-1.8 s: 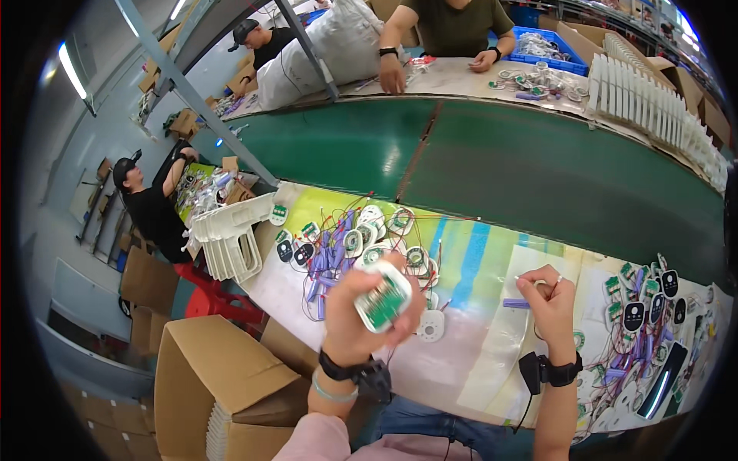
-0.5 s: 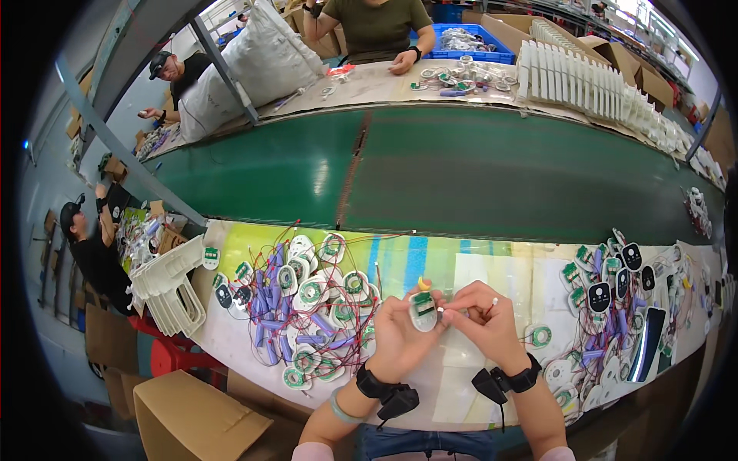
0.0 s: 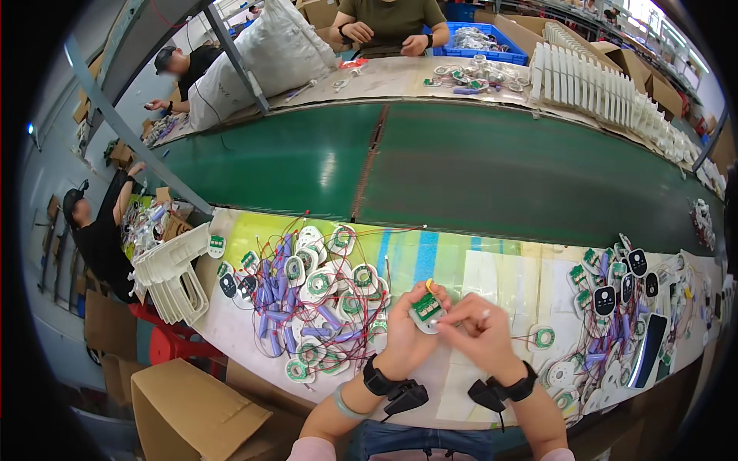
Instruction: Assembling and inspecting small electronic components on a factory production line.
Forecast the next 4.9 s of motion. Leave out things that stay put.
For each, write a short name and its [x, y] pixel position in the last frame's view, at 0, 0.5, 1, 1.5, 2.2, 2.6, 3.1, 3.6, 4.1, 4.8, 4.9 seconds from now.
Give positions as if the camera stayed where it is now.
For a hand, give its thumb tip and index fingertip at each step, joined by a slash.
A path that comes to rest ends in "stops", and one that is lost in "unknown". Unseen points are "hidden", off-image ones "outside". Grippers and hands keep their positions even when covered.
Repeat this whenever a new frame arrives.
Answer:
left hand: [421, 286]/[429, 292] [422, 293]/[430, 298] [428, 301]/[437, 293] [429, 297]/[443, 288] [435, 300]/[447, 287] [428, 293]/[442, 292] [429, 296]/[446, 292] [432, 299]/[445, 288] [436, 299]/[448, 289] [429, 299]/[439, 290] [430, 299]/[441, 290]
right hand: [445, 328]/[449, 322] [434, 330]/[437, 324] [436, 328]/[442, 324] [437, 327]/[444, 327] [441, 323]/[449, 322] [434, 329]/[437, 324] [437, 327]/[452, 314] [439, 327]/[457, 313] [442, 324]/[463, 314] [438, 325]/[453, 314] [438, 326]/[452, 315]

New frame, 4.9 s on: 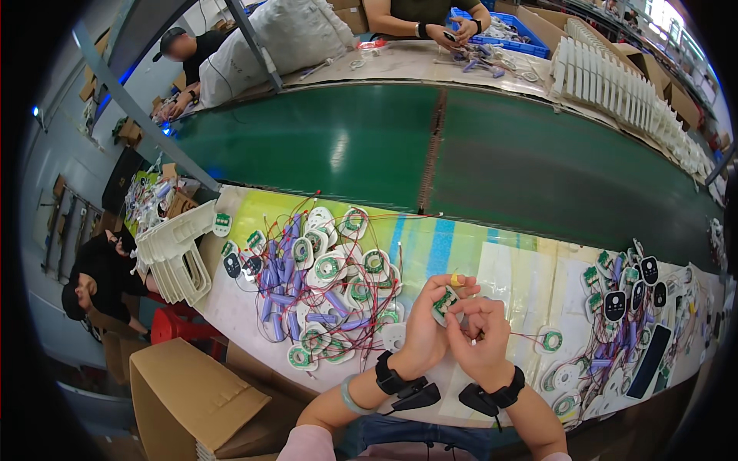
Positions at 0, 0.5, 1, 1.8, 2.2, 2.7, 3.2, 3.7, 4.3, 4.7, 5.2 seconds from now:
purple battery with wire lead: hidden hidden hidden [484, 300] [485, 302] [484, 303] [483, 303] [482, 304] [475, 308] [471, 311] [465, 314]
left hand: [444, 290]/[456, 282] [443, 286]/[457, 279] [443, 286]/[459, 279] [446, 289]/[465, 279] [448, 291]/[462, 285] [452, 287]/[465, 282] [452, 291]/[467, 285] [450, 292]/[466, 289] [442, 285]/[450, 285] [432, 280]/[439, 280] [449, 291]/[450, 283]
right hand: [450, 319]/[467, 309] [451, 317]/[466, 317] [451, 321]/[470, 319] [454, 322]/[467, 325] [453, 321]/[466, 326] [453, 321]/[468, 326] [455, 318]/[463, 316] [453, 323]/[461, 326] [443, 329]/[449, 322] [444, 328]/[446, 320] [478, 303]/[479, 301]

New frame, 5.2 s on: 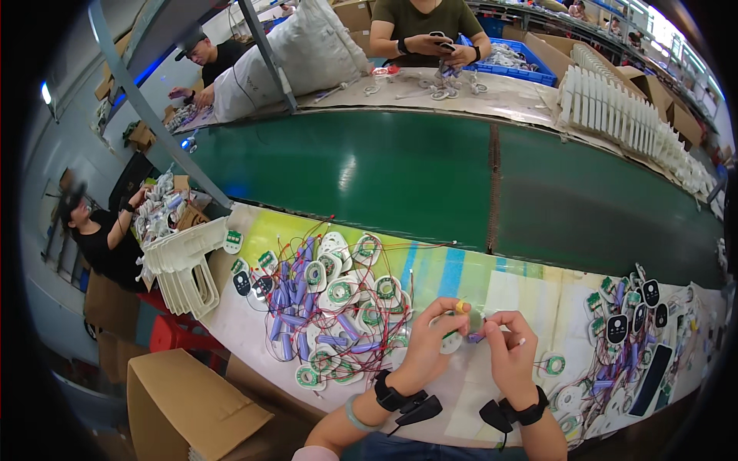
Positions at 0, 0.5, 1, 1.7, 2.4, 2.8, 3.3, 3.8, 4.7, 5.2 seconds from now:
white plate with green ring board and red wire: [552, 364] [553, 363] [552, 363] [544, 363] [550, 362] [549, 356] [540, 354] stops
left hand: [459, 316]/[460, 308] [473, 327]/[463, 318] [476, 333]/[469, 324] [450, 312]/[466, 307] [449, 322]/[460, 317] [448, 321]/[456, 320] [454, 316]/[459, 317] [456, 318]/[463, 316] stops
right hand: [486, 327]/[487, 326] [478, 335]/[483, 325] [483, 334]/[496, 320] [458, 356]/[470, 346] [456, 354]/[464, 346] [454, 350]/[463, 341] [460, 351]/[467, 344] [461, 350]/[467, 341] [460, 352]/[483, 345] [461, 350]/[483, 345]

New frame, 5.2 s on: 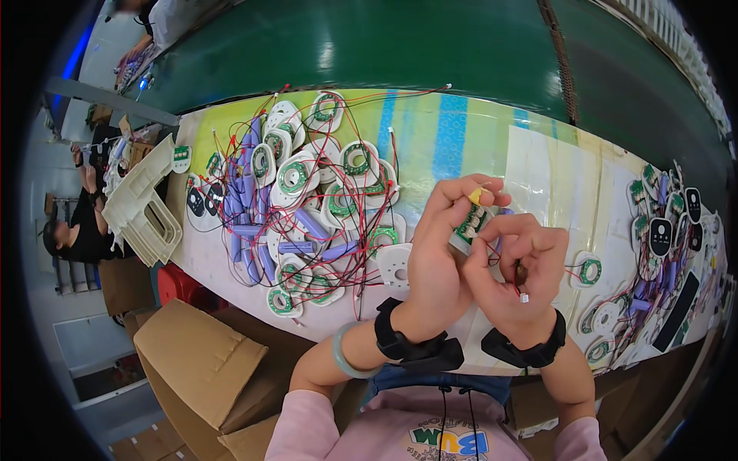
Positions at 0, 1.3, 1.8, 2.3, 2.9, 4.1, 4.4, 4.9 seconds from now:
white oval control panel with green circuit board and black face: [472, 226] [466, 229] [444, 213] [476, 220] hidden hidden hidden hidden
white plate with green ring board and red wire: [588, 271] [589, 273] [606, 286] [621, 288] [613, 286] [628, 294] [615, 285] [593, 269]
left hand: [466, 202]/[483, 195] [464, 190]/[494, 194] [476, 204]/[472, 182] [511, 221]/[497, 193] [436, 207]/[450, 183] [451, 200]/[451, 185] [441, 215]/[445, 190] [447, 231]/[467, 199]
right hand: [477, 251]/[513, 247] [484, 245]/[486, 239] [527, 230]/[520, 189] [520, 232]/[515, 229] [506, 218]/[512, 209] [549, 215]/[567, 206] [666, 242]/[685, 241] [495, 211]/[515, 198]

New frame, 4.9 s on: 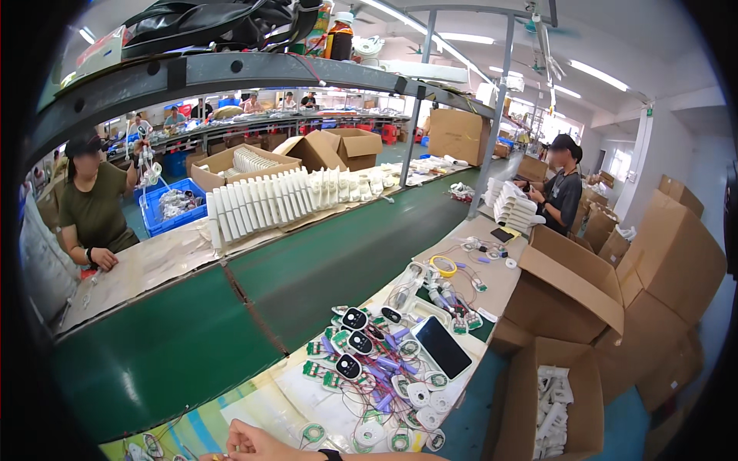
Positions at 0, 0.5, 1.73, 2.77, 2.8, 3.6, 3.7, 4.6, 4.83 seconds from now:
white plate with green ring board and red wire: [312, 433] [307, 438] [282, 442] [282, 443] [283, 443] [281, 444] [275, 447] hidden hidden
left hand: outside/[229, 457] outside/[225, 458] [217, 459]/[220, 449] outside/[222, 445] outside/[224, 445] [225, 458]/[230, 447] [223, 459]/[228, 450] outside/[240, 451] outside/[230, 453]
right hand: [231, 455]/[233, 445] outside/[236, 455] outside outside outside/[251, 460] outside outside outside outside/[252, 458]

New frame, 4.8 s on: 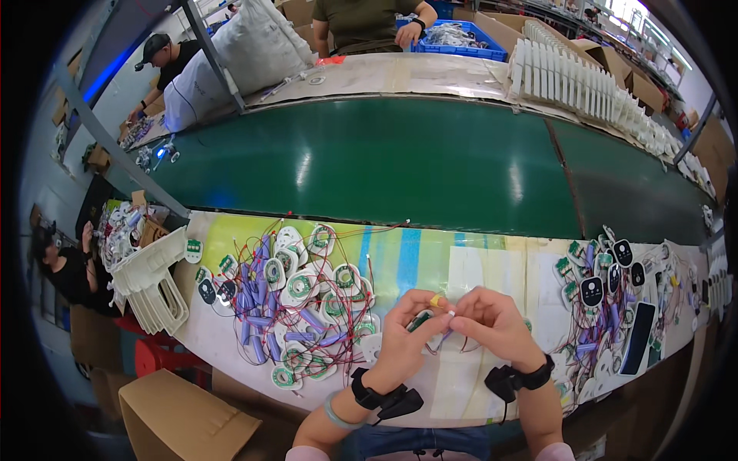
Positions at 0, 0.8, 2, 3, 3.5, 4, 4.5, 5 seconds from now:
left hand: [446, 319]/[440, 302] [441, 314]/[436, 306] [426, 307]/[439, 297] [423, 306]/[439, 301] [423, 308]/[436, 303] [431, 307]/[443, 304] [427, 301]/[441, 293] [426, 296]/[444, 295]
right hand: [457, 324]/[461, 322] [456, 318]/[469, 311] [438, 326]/[455, 324] [438, 327]/[445, 325] [438, 327]/[450, 330] [441, 326]/[451, 330] [445, 322]/[441, 316] [445, 322]/[444, 318]

